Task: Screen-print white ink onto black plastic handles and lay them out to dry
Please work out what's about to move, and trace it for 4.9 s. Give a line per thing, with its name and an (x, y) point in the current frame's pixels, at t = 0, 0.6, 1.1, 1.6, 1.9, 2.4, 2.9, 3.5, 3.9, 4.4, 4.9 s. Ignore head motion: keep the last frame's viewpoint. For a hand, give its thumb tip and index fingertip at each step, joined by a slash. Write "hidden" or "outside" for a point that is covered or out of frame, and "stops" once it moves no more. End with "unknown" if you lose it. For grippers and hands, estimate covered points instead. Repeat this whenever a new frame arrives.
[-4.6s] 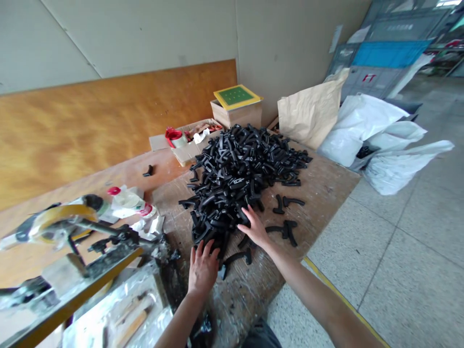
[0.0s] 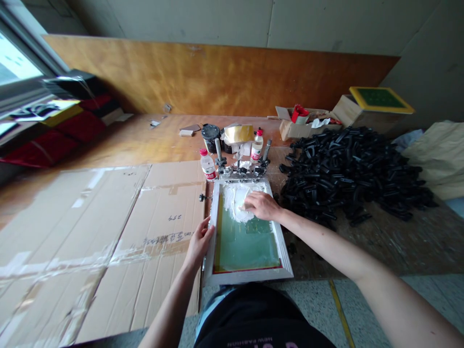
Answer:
screen-printing frame with green mesh: (246, 230) (247, 183) (243, 180) (243, 180) (245, 182) (245, 232) (245, 230) (248, 227) (247, 181) stops
small wooden squeegee: (248, 204) (244, 165) (244, 165) (244, 165) (244, 165) (244, 180) (246, 207) (251, 170) stops
black plastic handle: hidden (248, 210) (197, 236) (180, 246) stops
black plastic handle: hidden hidden hidden (252, 209) (245, 211) hidden hidden hidden (247, 209) (163, 248) (169, 248)
left hand: (215, 226)/(211, 218) (198, 182)/(207, 181) (196, 231)/(199, 244) unknown
right hand: (245, 207)/(243, 205) (262, 202)/(261, 193) (277, 208)/(275, 207) (255, 212)/(254, 207) (247, 214)/(245, 212) (248, 186)/(247, 173) (248, 211)/(247, 214) (255, 172)/(253, 160) (254, 211)/(253, 203) (280, 223)/(273, 222) (257, 216)/(252, 211)

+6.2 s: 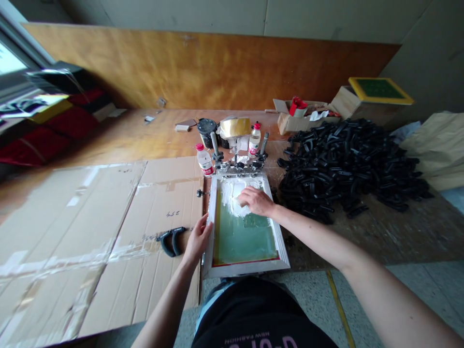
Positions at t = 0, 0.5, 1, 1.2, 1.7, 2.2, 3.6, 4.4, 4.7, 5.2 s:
screen-printing frame with green mesh: (244, 224) (246, 223) (244, 174) (244, 174) (244, 174) (244, 173) (243, 223) (245, 193) (245, 173) (245, 173)
small wooden squeegee: (242, 199) (243, 157) (243, 157) (243, 157) (243, 157) (243, 157) (244, 206) (246, 159) stops
black plastic handle: hidden hidden (243, 203) (217, 230) (158, 246) hidden (159, 247) stops
black plastic handle: hidden hidden hidden hidden hidden (248, 202) hidden hidden (244, 204) (147, 264)
left hand: (214, 222)/(210, 215) (201, 210)/(206, 205) (212, 193)/(220, 193) (216, 228)/(224, 234) (166, 247)/(160, 264) (186, 175)/(192, 184) (214, 224)/(210, 216) (189, 185)/(201, 185) (205, 190)/(211, 189) (156, 256)/(167, 261)
right hand: (248, 203)/(243, 206) (251, 169)/(247, 157) (248, 208)/(247, 204) (239, 228)/(238, 228) (282, 203)/(284, 202) (248, 203)/(256, 202) (247, 207)/(245, 210) (272, 164)/(272, 161) (250, 206)/(249, 199) (278, 208)/(276, 201)

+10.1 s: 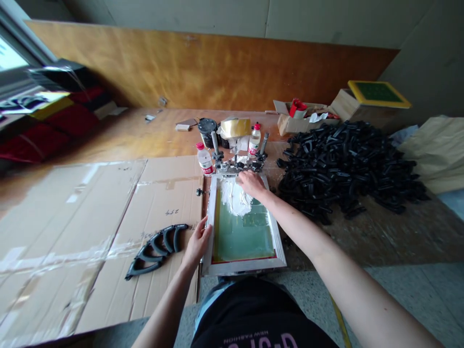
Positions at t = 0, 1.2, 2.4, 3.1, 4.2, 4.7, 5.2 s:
screen-printing frame with green mesh: (243, 222) (248, 183) (203, 169) stops
small wooden squeegee: (241, 180) (243, 160) stops
black plastic handle: (167, 239) (167, 239) (127, 242) (140, 230) (141, 162) (150, 165) (150, 165)
black plastic handle: (157, 245) (157, 245) (157, 245) (151, 232) (136, 162) (142, 165) (142, 165)
black plastic handle: (147, 254) (147, 254) (119, 254) (121, 236) (125, 162) (134, 166) (134, 166)
black plastic handle: (139, 269) (139, 269) (100, 263) (104, 242) (116, 162) (127, 168) (127, 168)
black plastic handle: hidden (246, 201) (88, 273) (91, 251) (104, 162) (120, 170) (120, 170)
left hand: (212, 225)/(208, 218) (189, 177)/(199, 176) (124, 260)/(131, 270) (154, 241)/(145, 237) (150, 177)/(139, 171) unknown
right hand: (240, 185)/(239, 180) (274, 168)/(272, 167) (153, 253)/(157, 245) (154, 246)/(154, 240) (159, 243)/(159, 240) (257, 216)/(252, 215) (293, 220)/(293, 220)

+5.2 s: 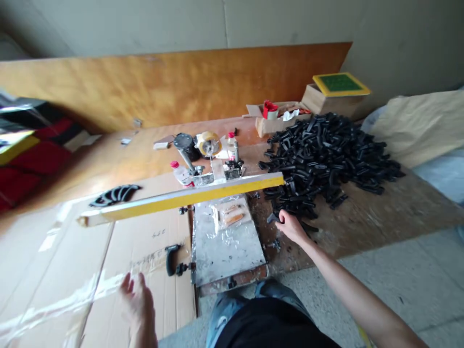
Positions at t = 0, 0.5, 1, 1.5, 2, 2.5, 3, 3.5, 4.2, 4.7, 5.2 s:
screen-printing frame with green mesh: (203, 195) (203, 195) (206, 193) (215, 235) (222, 235) (222, 235) (203, 230) (193, 195) stops
small wooden squeegee: (218, 170) (218, 170) (218, 170) (218, 170) (216, 201) (207, 221) (187, 180) stops
black plastic handle: (276, 218) (222, 214) (219, 219) hidden hidden hidden hidden (223, 214) (205, 232) (188, 242) (169, 253)
left hand: (144, 270)/(134, 272) (158, 225)/(154, 219) (142, 198)/(162, 192) (168, 227)/(181, 225) (192, 239)/(191, 232) (192, 239)/(191, 233) (162, 222)/(176, 218) (207, 223)/(214, 222) (210, 231)/(222, 233) unknown
right hand: (277, 222)/(277, 222) (228, 219)/(222, 218) (218, 226)/(212, 213) unknown

